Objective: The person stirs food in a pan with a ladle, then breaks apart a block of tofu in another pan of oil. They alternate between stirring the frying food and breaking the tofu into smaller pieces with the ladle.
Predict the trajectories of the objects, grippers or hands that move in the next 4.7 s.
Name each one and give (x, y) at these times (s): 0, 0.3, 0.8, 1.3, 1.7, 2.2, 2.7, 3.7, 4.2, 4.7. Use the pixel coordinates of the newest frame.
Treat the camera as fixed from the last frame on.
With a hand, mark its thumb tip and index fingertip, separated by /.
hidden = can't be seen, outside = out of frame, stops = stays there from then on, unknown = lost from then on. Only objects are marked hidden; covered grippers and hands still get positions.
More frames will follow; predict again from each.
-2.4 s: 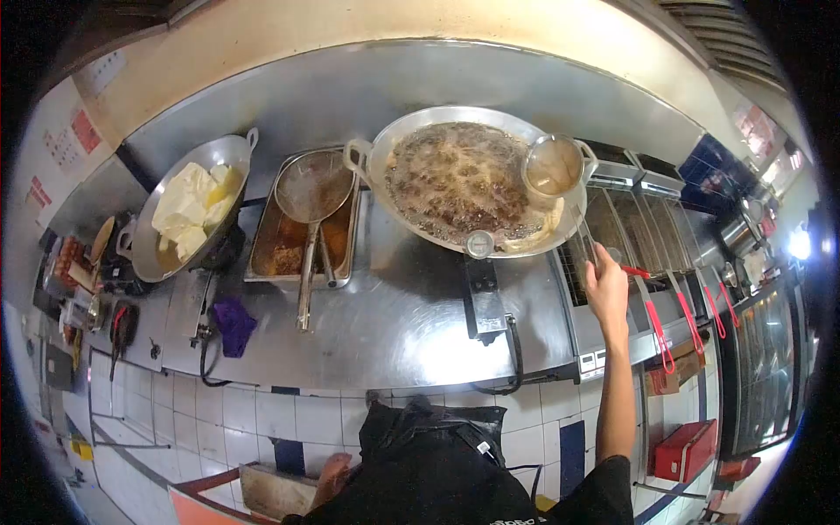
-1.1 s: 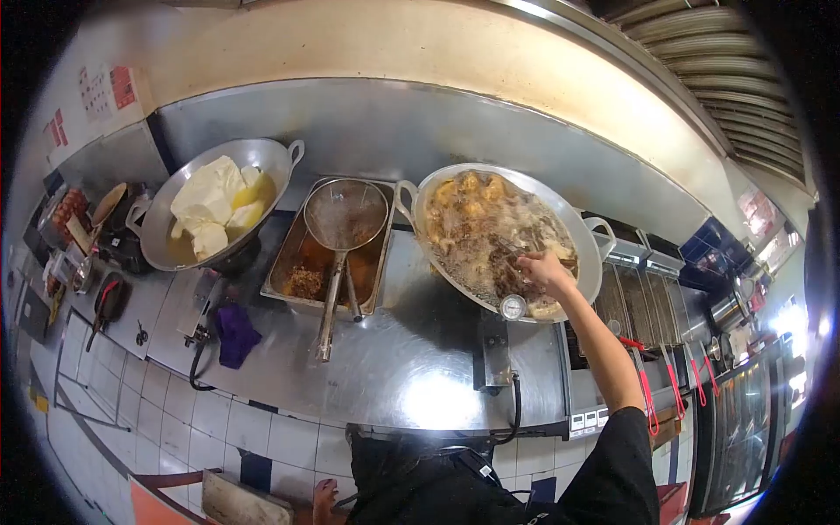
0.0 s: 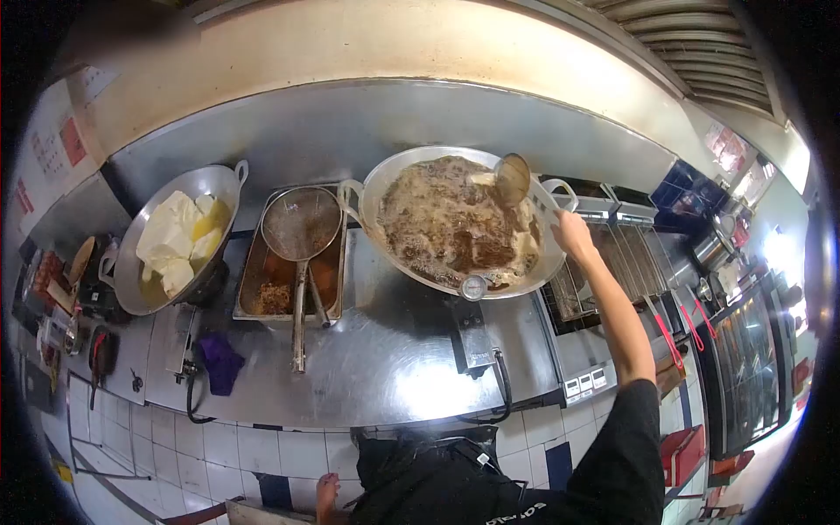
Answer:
long-handled metal ladle: (514, 182) (493, 193) (470, 194) (498, 183) (464, 182) (503, 175) (453, 206) (352, 199) (122, 222) (102, 248)
left hand: (336, 475)/(336, 475) (343, 502)/(346, 503) (331, 489)/(335, 491) (338, 496)/(342, 496) (336, 497)/(340, 493) (332, 492)/(334, 496) (288, 487)/(289, 488) (208, 474)/(213, 474) (202, 463)/(208, 465) (197, 480)/(199, 482)
right hand: (556, 227)/(558, 213) (522, 232)/(522, 223) (502, 220)/(500, 223) (542, 224)/(543, 217) (535, 231)/(525, 215) (559, 268)/(559, 246) (509, 301)/(517, 277) (371, 313)/(385, 298) (144, 263)/(146, 246) (110, 298)/(108, 275)

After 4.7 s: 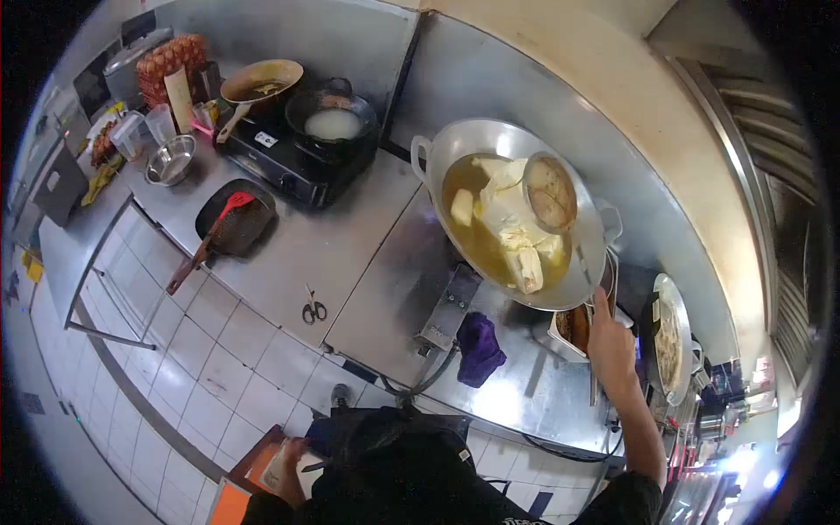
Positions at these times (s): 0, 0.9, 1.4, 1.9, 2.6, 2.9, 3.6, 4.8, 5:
long-handled metal ladle: (553, 198) (499, 200) (505, 194) (509, 185) (528, 192) (532, 192) (531, 185) (561, 188) (552, 186)
large pale tofu block: (507, 201) (537, 194) (538, 198) (536, 198) (521, 200) (522, 202) stops
left hand: (310, 436)/(306, 435) (295, 422)/(296, 424) (292, 415)/(293, 413) (296, 417)/(298, 416) (278, 422)/(276, 418) (278, 420)/(276, 414) (283, 431)/(283, 424) (293, 411)/(294, 411) (300, 415)/(297, 414)
right hand: (603, 319)/(606, 285) (539, 322)/(534, 279) (514, 312)/(517, 275) (551, 290)/(549, 269) (626, 240)/(612, 234) (626, 241)/(612, 236) (600, 245)/(588, 238) (657, 266)/(647, 237) (656, 255)/(641, 227)

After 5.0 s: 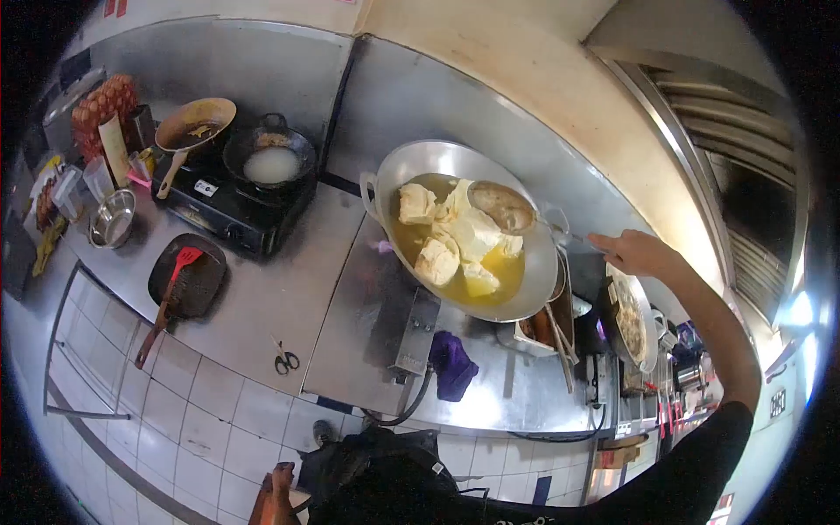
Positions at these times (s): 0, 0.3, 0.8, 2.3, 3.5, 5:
long-handled metal ladle: (505, 209) (467, 222) (454, 220) (467, 207) (532, 222) (495, 249)
large pale tofu block: (470, 226) (468, 207) (479, 213) (482, 218) (483, 237) (463, 219)
left hand: (294, 463)/(291, 462) (297, 472)/(295, 472) (294, 466)/(296, 468) (280, 481)/(278, 479) (290, 471)/(291, 470) (296, 483)/(297, 485)
right hand: (611, 257)/(594, 234) (572, 255)/(551, 238) (511, 324)/(502, 287) (544, 257)/(531, 257) (645, 266)/(626, 250) (565, 310)/(567, 305)

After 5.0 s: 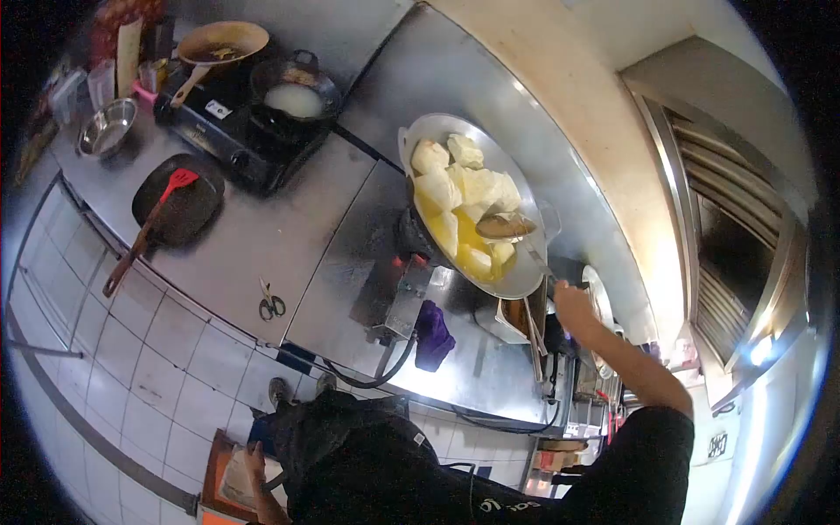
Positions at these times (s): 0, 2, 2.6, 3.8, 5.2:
long-handled metal ladle: (508, 227) (540, 204) (518, 198) (512, 207) (519, 210)
large pale tofu block: (484, 193) (491, 218) (476, 212) (472, 210) (497, 211)
left hand: (257, 443)/(257, 445) (258, 436)/(253, 428) (263, 429)/(263, 428) (251, 426)/(250, 424) (251, 459)/(247, 458)
right hand: (563, 295)/(564, 292) (611, 250)/(612, 249) (607, 218)/(599, 210) (568, 265)/(566, 260) (559, 253)/(558, 256)

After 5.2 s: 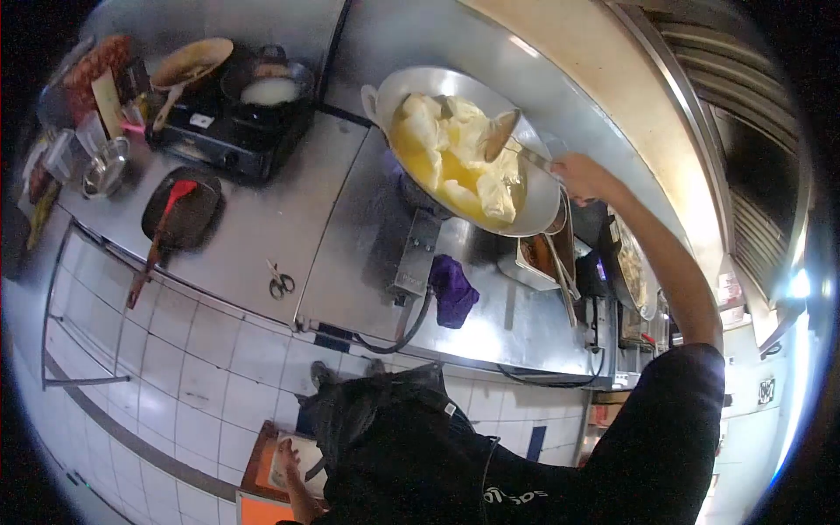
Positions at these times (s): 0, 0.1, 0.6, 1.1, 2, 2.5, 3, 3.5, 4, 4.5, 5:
long-handled metal ladle: (501, 136) (516, 139) (533, 150) (543, 161) (539, 177) (543, 175) (528, 173) (544, 183) (529, 149) (533, 147) (515, 127)
large pale tofu block: (478, 143) (480, 140) (490, 144) (496, 149) (495, 163) (506, 165) (489, 166) (497, 169) (483, 161) (475, 157) (475, 157)
left hand: (286, 440)/(285, 440) (286, 442)/(284, 442) (317, 441)/(310, 438) (349, 465)/(344, 465) (337, 459)/(335, 457) (322, 448)/(317, 446) (331, 443)/(331, 444) (313, 430)/(312, 432) (340, 425)/(339, 427) (368, 435)/(366, 435) (344, 410)/(344, 411)
right hand: (556, 175)/(557, 180) (585, 176)/(585, 183) (591, 203)/(585, 207) (597, 207)/(588, 215) (577, 234)/(569, 239) (581, 235)/(584, 225) (600, 203)/(597, 201) (623, 229)/(613, 210) (620, 208)/(611, 183) (623, 204)/(617, 177) (588, 196)/(585, 172)

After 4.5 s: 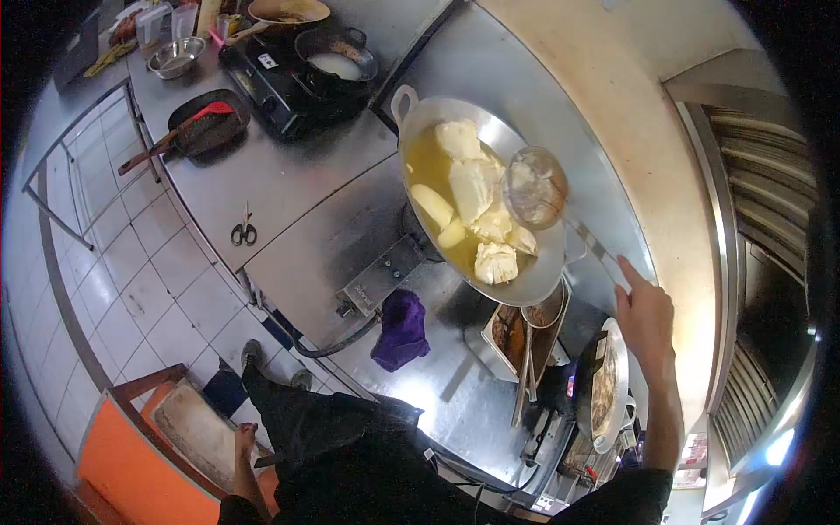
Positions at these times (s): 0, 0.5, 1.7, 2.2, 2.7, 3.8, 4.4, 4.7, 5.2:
long-handled metal ladle: (538, 190) (529, 168) (465, 131) (480, 128) (550, 174) (478, 170) (466, 134) (482, 147) (486, 152)
large pale tofu block: (475, 190) (475, 190) (462, 152) (482, 176) (497, 178) (468, 183) (449, 164) (455, 168) (458, 172)
left hand: (254, 426)/(253, 426) (244, 389)/(244, 391) (223, 407)/(224, 408) (223, 411)/(224, 413) (212, 371)/(211, 372) (226, 394)/(228, 397) (222, 438)/(225, 444) (214, 375)/(215, 379) (210, 390)/(213, 389)
right hand: (622, 290)/(624, 258) (583, 271)/(590, 245) (492, 236)/(492, 209) (556, 217)/(547, 180) (611, 288)/(612, 256) (478, 264)/(484, 240) (525, 167)/(517, 161) (537, 215)/(535, 206) (585, 242)/(579, 224)

